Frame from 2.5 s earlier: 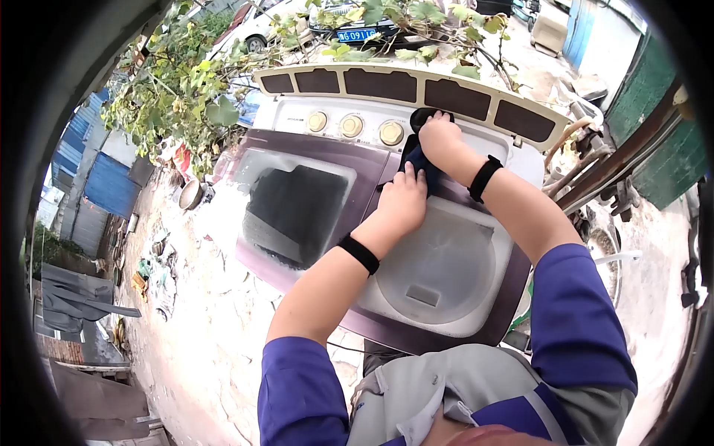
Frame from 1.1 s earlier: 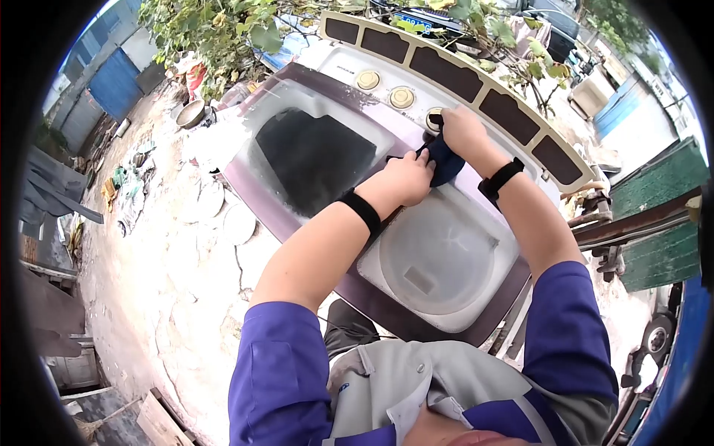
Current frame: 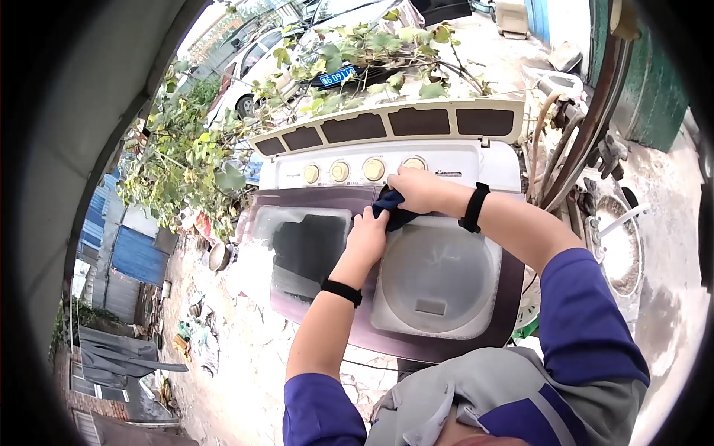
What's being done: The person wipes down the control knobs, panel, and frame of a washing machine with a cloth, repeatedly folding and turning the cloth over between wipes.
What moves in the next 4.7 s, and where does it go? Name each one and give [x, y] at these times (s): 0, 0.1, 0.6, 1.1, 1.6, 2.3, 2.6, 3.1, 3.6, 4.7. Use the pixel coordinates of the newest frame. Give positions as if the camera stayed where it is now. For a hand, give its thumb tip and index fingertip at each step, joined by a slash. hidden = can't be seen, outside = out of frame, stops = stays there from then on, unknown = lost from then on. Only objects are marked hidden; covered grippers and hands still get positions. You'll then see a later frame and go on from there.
dark blue cloth with black trim: [390, 205] [397, 193] [468, 132] [515, 122] [437, 129] [420, 125] [468, 125] [433, 135] [514, 125] [409, 118]
left hand: [379, 230]/[387, 212] [376, 218]/[385, 198] [455, 131]/[448, 122] [518, 131]/[518, 122] [424, 120]/[428, 98] [412, 114]/[424, 101] [409, 116]/[421, 102] [410, 114]/[423, 99] [413, 114]/[422, 98] [410, 125]/[405, 102]
right hand: [403, 204]/[397, 188] [408, 182]/[400, 168] [481, 148]/[478, 140] [497, 146]/[513, 111] [448, 136]/[439, 133] [425, 125]/[422, 124] [484, 126]/[476, 115] [447, 136]/[438, 128] [524, 119]/[522, 105] [421, 119]/[411, 111]

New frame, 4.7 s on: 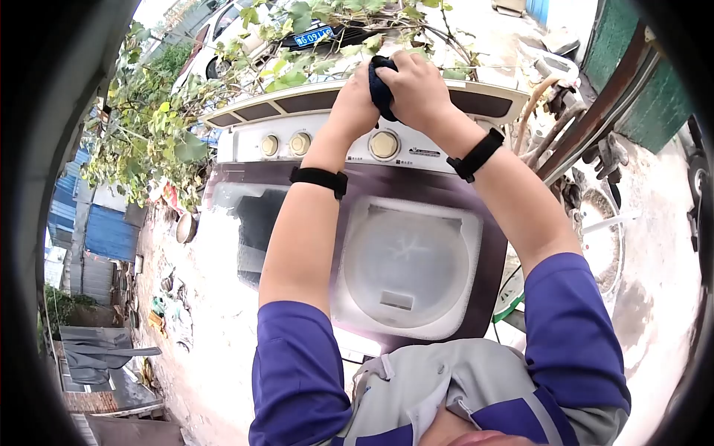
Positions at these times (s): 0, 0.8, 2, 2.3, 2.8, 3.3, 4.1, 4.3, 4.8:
dark blue cloth with black trim: [382, 87] [561, 119] [372, 96] [487, 105] [322, 92] [363, 100] [340, 108] [352, 106] [342, 112]
left hand: [383, 95]/[378, 68] [382, 92]/[380, 59] [319, 104]/[318, 77] [316, 102]/[320, 78] [316, 98]/[307, 69] [316, 102]/[325, 74] stops
right hand: [396, 89]/[385, 79] [561, 122]/[570, 111] [385, 86]/[379, 82] [502, 96]/[490, 77] [335, 85]/[312, 80] [371, 92]/[354, 89] [357, 106]/[339, 92] [379, 104]/[359, 88] [356, 110]/[343, 106]

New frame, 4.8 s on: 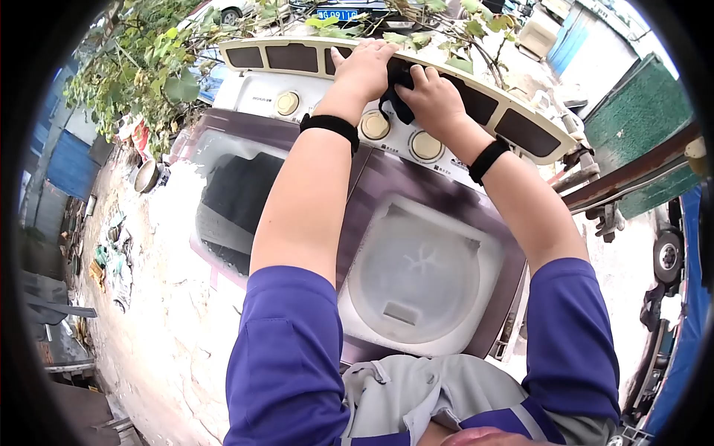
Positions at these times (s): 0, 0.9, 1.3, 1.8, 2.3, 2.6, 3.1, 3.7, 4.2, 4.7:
dark blue cloth with black trim: [399, 96] [395, 94] [471, 125] [469, 112] [527, 155] [559, 207] [536, 173] [566, 210] [544, 220] [579, 278]
left hand: [376, 70]/[395, 46] [376, 68]/[395, 46] [370, 65]/[394, 46] [425, 106]/[441, 87] [516, 166]/[530, 146] [548, 205]/[559, 198] [516, 180]/[535, 156] [550, 203]/[572, 194] [533, 217]/[537, 207] [580, 268]/[593, 267]
right hand: [416, 100]/[403, 90] [412, 111]/[394, 101] [487, 140]/[475, 128] [485, 133]/[472, 112] [527, 165]/[526, 157] [557, 213]/[558, 197] [534, 191]/[535, 171] [555, 222]/[570, 201] [540, 232]/[538, 220] [563, 288]/[591, 272]

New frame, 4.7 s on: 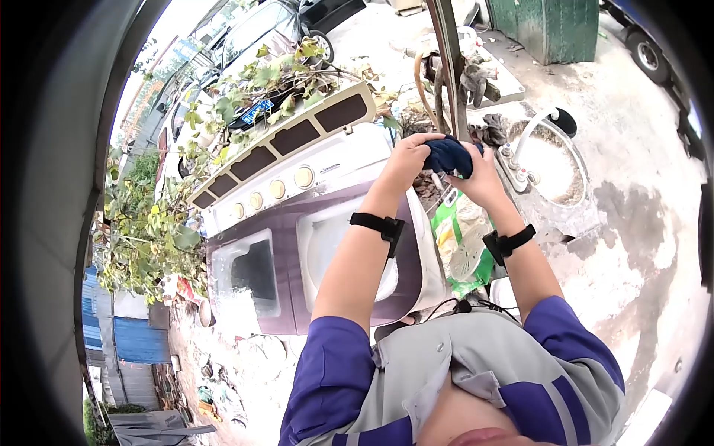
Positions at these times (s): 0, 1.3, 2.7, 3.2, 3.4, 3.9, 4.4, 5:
dark blue cloth with black trim: [448, 156] [452, 184] [364, 220] [330, 269] [351, 268] [328, 292] [285, 315] [245, 311]
left hand: [429, 151]/[446, 138] [441, 137]/[456, 155] [377, 261]/[371, 224] [323, 283]/[323, 273] [353, 291]/[349, 275] [327, 315]/[325, 304] [287, 333]/[283, 323] [244, 320]/[243, 313]
right hand: [453, 175]/[462, 141] [472, 169]/[467, 171] [392, 229]/[376, 207] [371, 281]/[347, 272] [380, 282]/[361, 271] [350, 315]/[338, 286] [294, 331]/[292, 314] [259, 345]/[252, 322]

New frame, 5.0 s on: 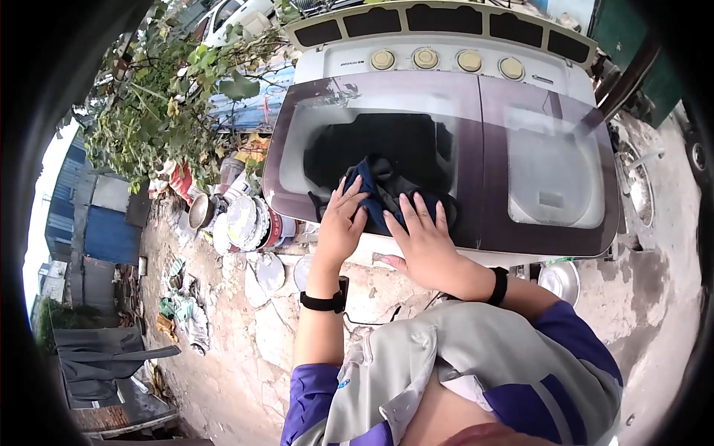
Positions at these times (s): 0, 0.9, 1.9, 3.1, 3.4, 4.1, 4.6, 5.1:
dark blue cloth with black trim: [379, 192] [480, 113] [471, 81] [432, 73] [417, 76] [415, 76] [417, 72] [422, 73]
left hand: [363, 208]/[366, 195] [458, 119]/[467, 112] [481, 110]/[467, 99] [436, 101]/[426, 90] [423, 107]/[413, 100] [407, 104]/[401, 91] [417, 105]/[407, 94] [426, 104]/[417, 91]
right hand: [387, 257]/[391, 214] [503, 138]/[494, 115] [491, 78]/[487, 76] [454, 73]/[453, 70] [432, 70]/[434, 71] [444, 79]/[440, 68] [439, 67]/[434, 64] [441, 65]/[438, 64]

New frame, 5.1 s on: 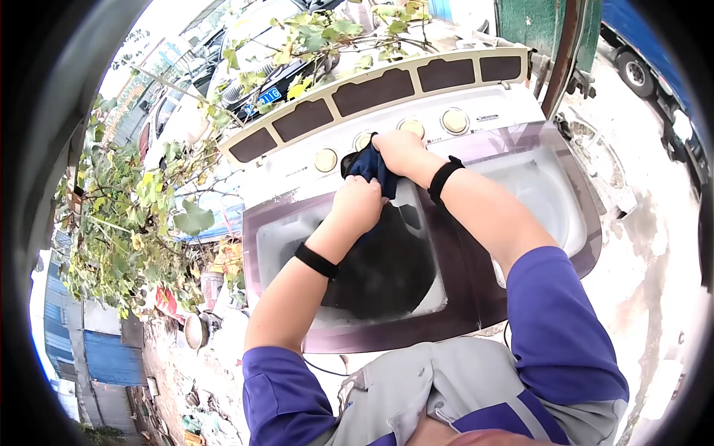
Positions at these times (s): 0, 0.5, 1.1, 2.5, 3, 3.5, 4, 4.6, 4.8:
dark blue cloth with black trim: [369, 167] [375, 153] [373, 148] [383, 158] [392, 150] [381, 155] [389, 153] [382, 152] [373, 154]
left hand: [384, 201]/[371, 190] [386, 187]/[382, 178] [389, 177]/[386, 171] [363, 180]/[366, 174] [390, 178]/[397, 164] [386, 190]/[381, 177] [387, 180]/[384, 173] [381, 180]/[378, 173] [370, 183]/[366, 177]
right hand: [385, 150]/[381, 148] [382, 147]/[382, 142] [386, 143]/[378, 133] [416, 147]/[413, 145] [413, 152]/[415, 151] [396, 157]/[397, 154] [409, 156]/[408, 148] [399, 161]/[401, 152] [393, 165]/[395, 153]

